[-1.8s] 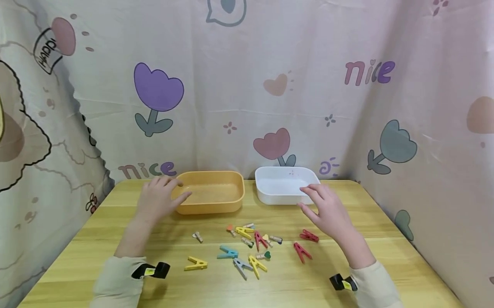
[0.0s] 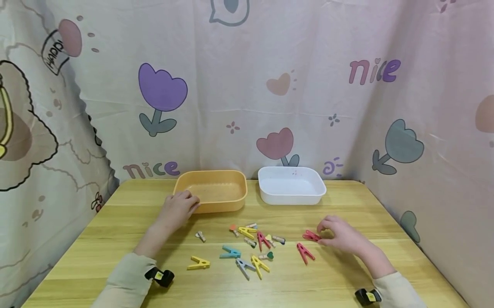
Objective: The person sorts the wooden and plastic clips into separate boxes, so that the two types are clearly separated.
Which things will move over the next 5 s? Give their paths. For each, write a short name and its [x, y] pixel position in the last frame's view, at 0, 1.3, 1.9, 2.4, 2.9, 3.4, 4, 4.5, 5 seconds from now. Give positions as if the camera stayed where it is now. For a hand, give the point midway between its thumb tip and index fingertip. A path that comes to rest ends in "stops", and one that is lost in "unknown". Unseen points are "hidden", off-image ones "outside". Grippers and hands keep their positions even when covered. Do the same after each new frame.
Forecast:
red plastic clip: [312, 236] [313, 230] [302, 217] [283, 204] [261, 189] [243, 178] [234, 174] [233, 174] [229, 189]
right hand: [316, 240] [318, 238] [307, 223] [287, 210] [263, 192] [244, 183] [235, 179] [233, 178] [231, 173]

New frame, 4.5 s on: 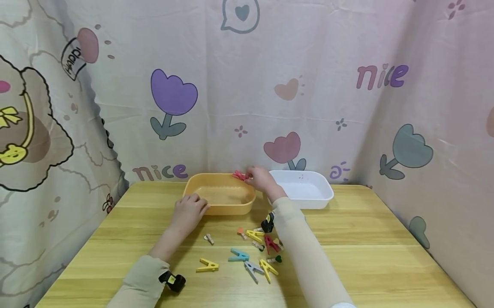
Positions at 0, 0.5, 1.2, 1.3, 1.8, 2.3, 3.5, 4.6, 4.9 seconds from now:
red plastic clip: [241, 177] [237, 192] stops
right hand: [240, 182] [239, 176] [259, 178] [263, 178] [281, 187] [303, 197] [318, 240] [318, 263] [318, 260]

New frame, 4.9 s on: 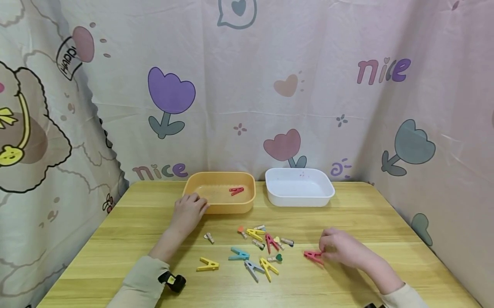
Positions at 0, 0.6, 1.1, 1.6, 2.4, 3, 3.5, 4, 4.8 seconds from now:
red plastic clip: [314, 257] [318, 245] [319, 240] [305, 229] [276, 212] [258, 198] [247, 188] [238, 188] [236, 199]
right hand: [319, 259] [322, 247] [323, 241] [309, 230] [279, 213] [260, 198] [249, 188] [240, 189] [236, 186]

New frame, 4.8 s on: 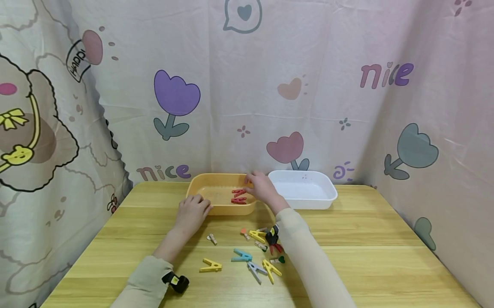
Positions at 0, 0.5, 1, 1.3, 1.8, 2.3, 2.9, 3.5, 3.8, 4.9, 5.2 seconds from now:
red plastic clip: [275, 248] [275, 248] [275, 248] [275, 248] [275, 248] [275, 248] [273, 244] [271, 247] [271, 244] [264, 220] [256, 211]
right hand: [240, 188] [244, 190] [252, 196] [256, 205] [265, 218] [267, 236] [272, 249] [272, 250] [271, 245] [263, 222] [255, 213]

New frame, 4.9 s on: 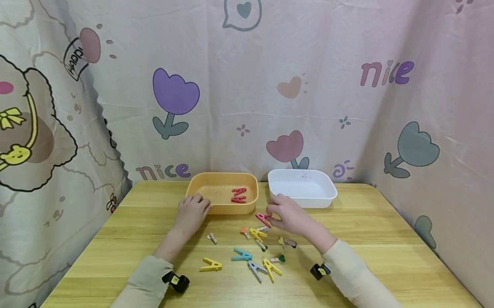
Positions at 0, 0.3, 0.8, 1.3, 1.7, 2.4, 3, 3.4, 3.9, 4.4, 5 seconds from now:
red plastic clip: [264, 219] [256, 210] [245, 195] [239, 184] [234, 179] [228, 179] [229, 195] stops
right hand: [263, 221] [255, 212] [245, 197] [239, 185] [233, 181] [227, 183] [228, 182] [230, 185] [233, 196] [240, 205] [251, 219]

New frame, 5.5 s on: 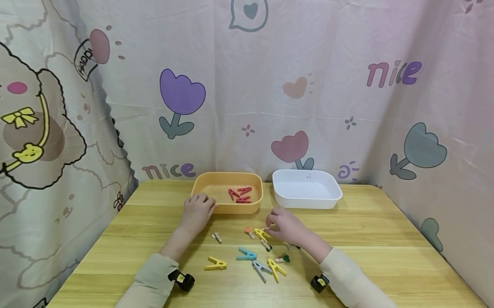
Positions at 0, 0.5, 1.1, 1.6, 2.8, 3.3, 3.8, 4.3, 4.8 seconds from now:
yellow plastic clip: [262, 234] [262, 234] [261, 234] [260, 228] [246, 193] [238, 180] [231, 180] [226, 180] [226, 192]
right hand: [262, 233] [264, 237] [263, 236] [262, 230] [249, 194] [241, 183] [233, 183] [228, 182] [224, 181]

